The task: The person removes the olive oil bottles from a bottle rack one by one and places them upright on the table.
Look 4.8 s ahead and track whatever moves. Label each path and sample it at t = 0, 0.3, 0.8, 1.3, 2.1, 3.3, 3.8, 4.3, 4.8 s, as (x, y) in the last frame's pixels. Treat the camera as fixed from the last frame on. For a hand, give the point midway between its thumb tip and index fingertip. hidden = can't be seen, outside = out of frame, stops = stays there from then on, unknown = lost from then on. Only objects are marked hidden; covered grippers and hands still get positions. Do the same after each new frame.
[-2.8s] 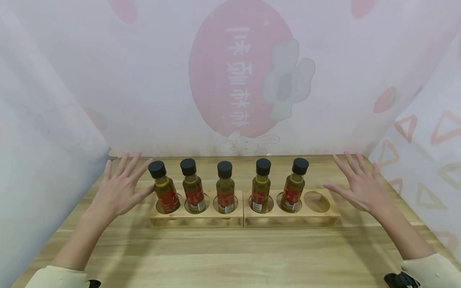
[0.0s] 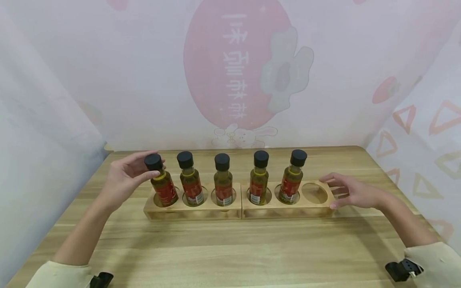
olive oil bottle with black cap and red label: (161, 182) (162, 182) (164, 180) (160, 174) (159, 165) (159, 151) (161, 152) (163, 152) (164, 155)
left hand: (153, 163) (154, 162) (155, 159) (148, 149) (143, 138) (143, 125) (147, 126) (149, 128) (152, 131)

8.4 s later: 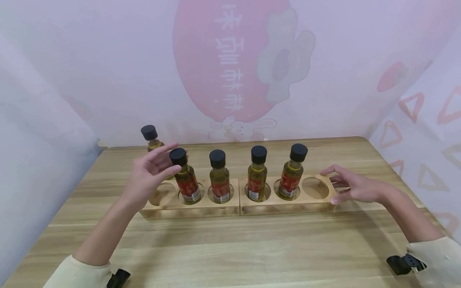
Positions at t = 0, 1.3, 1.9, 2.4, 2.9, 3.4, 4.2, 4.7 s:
olive oil bottle with black cap and red label: (185, 177) (186, 177) (186, 177) (186, 177) (187, 175) (187, 173) (184, 166) (183, 162)
left hand: (173, 156) (176, 158) (175, 158) (175, 158) (175, 157) (177, 153) (171, 143) (168, 137)

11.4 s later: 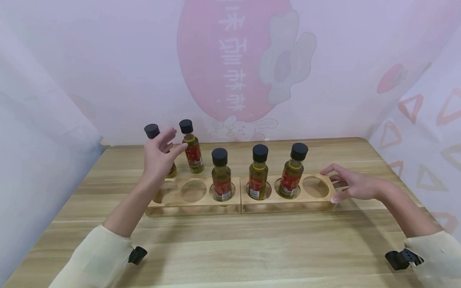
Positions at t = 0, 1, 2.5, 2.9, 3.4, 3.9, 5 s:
olive oil bottle with black cap and red label: (221, 175) (221, 175) (222, 175) (222, 175) (222, 174) (220, 172) (217, 164)
left hand: (173, 135) (201, 149) (215, 157) (215, 157) (214, 156) (211, 151) (207, 139)

